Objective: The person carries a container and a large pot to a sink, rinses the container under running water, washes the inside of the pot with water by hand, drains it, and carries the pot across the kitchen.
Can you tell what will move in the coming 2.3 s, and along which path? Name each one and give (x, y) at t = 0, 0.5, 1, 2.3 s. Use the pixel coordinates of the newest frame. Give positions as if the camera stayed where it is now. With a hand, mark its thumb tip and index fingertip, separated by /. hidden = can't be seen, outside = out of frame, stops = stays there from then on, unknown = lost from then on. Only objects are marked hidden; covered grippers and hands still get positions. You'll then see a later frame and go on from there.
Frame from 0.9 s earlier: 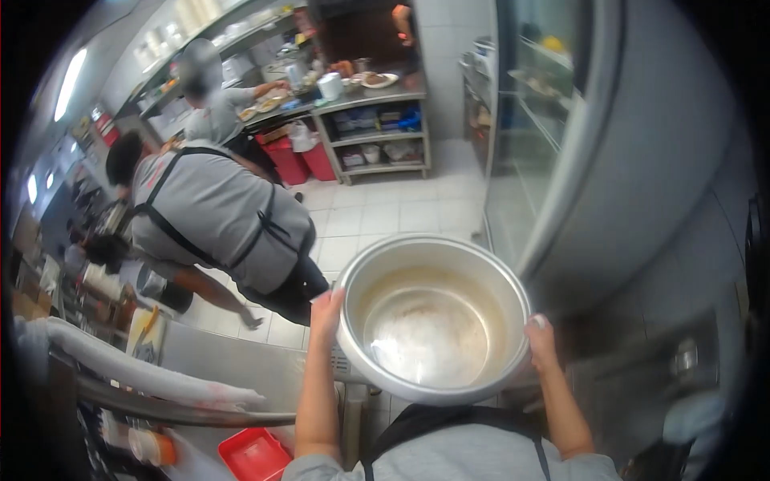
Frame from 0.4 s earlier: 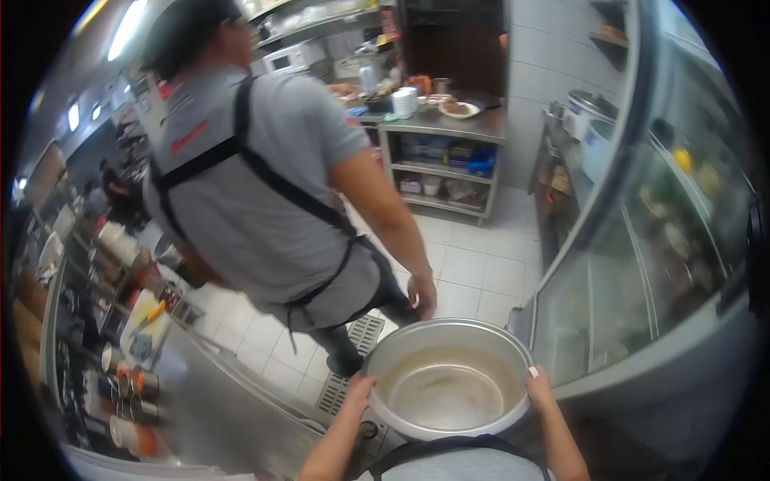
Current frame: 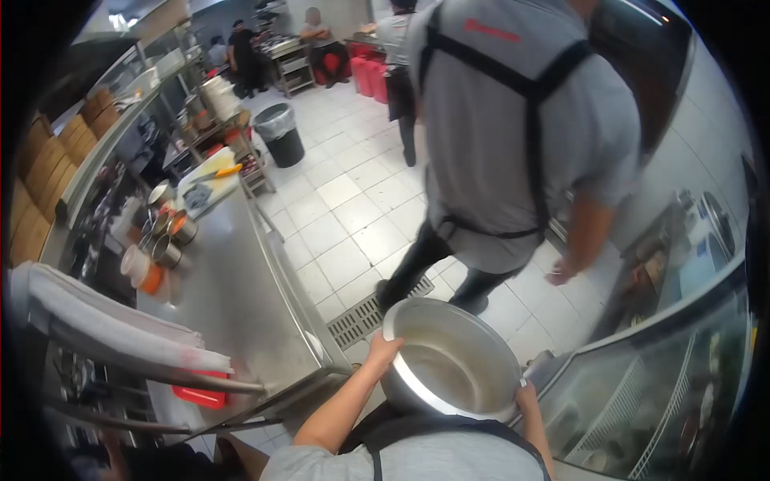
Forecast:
large round metal pot: (451, 361) (384, 279) (356, 198) (317, 87)
left hand: (402, 342)/(401, 335) (337, 273)/(328, 264) (322, 187)/(309, 184) (298, 87)/(289, 91)
right hand: (517, 387)/(517, 381) (455, 307)/(454, 309) (421, 221)/(420, 223) (353, 91)/(352, 92)

